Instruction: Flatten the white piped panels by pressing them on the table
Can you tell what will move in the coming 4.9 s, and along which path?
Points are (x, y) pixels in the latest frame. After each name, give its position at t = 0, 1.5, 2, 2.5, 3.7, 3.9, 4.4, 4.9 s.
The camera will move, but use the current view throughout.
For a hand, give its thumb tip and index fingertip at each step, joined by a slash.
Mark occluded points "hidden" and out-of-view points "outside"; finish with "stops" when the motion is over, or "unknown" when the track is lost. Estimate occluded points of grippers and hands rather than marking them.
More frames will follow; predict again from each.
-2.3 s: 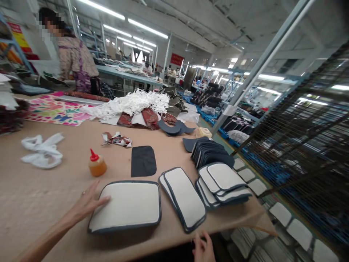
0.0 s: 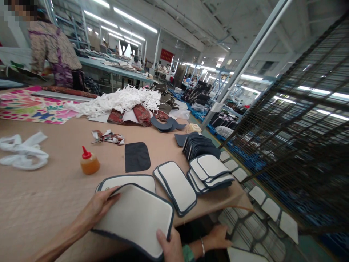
white panel with dark piping: (136, 220) (149, 214) (179, 186) stops
white panel with dark piping: (131, 181) (131, 181) (131, 181) (105, 192) (132, 212) (137, 220) (136, 230) (132, 231)
left hand: (121, 196)/(126, 188) (137, 189)/(140, 182) (108, 190)/(104, 180) (102, 196)/(100, 187) (115, 201)/(117, 197) (119, 206)/(123, 201) (126, 207)/(128, 206) (123, 197)/(130, 191)

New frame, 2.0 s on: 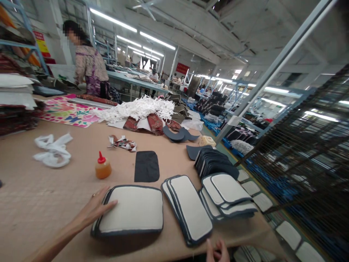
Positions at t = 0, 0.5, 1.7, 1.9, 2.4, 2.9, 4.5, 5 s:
white panel with dark piping: (132, 209) (132, 208) (143, 227) (144, 236) (145, 248) (140, 250) (185, 207) (185, 207)
left hand: (117, 198)/(114, 185) (111, 203)/(110, 192) (123, 213)/(125, 208) (127, 220)/(130, 215) (133, 222)/(135, 221) (131, 209)/(138, 203) unknown
right hand: (205, 232)/(213, 234) (161, 211)/(167, 208) (173, 234)/(171, 227) (178, 238)/(177, 232) (179, 246)/(173, 247) (178, 248)/(173, 242) (203, 229)/(211, 228) unknown

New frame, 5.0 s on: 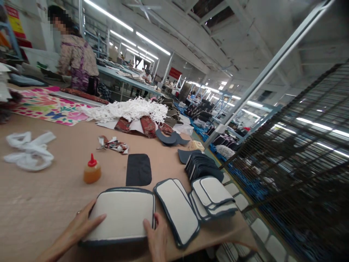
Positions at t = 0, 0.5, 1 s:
white panel with dark piping: (121, 215) (104, 228) (88, 242)

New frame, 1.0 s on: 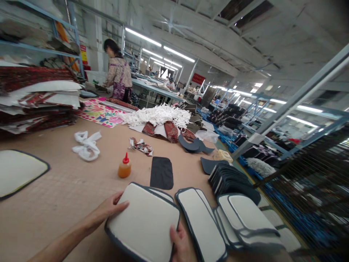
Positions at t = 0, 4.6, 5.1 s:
white panel with dark piping: (144, 222) (204, 218) (204, 218)
white panel with dark piping: (159, 194) (149, 214) (162, 230)
left hand: (128, 200)/(129, 193) (131, 193)/(139, 185) (150, 207)/(149, 205)

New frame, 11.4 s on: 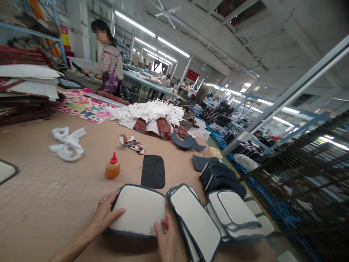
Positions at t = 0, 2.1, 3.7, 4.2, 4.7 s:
white panel with dark piping: (137, 211) (150, 230) (159, 221) (156, 223) (140, 214)
left hand: (123, 205)/(120, 194) (131, 205)/(134, 193) (136, 210)/(143, 199) (128, 201)/(127, 185) (115, 205)/(113, 194)

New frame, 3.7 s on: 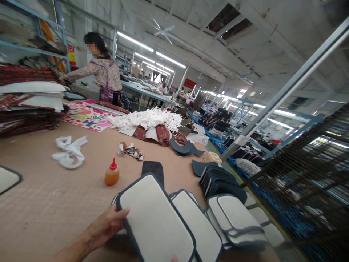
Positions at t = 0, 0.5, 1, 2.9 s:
white panel with dark piping: (155, 222) (153, 226) (138, 219) (135, 213)
left hand: (133, 210)/(140, 202) (126, 203)/(125, 189) (114, 209)/(112, 199) (122, 201)/(119, 192)

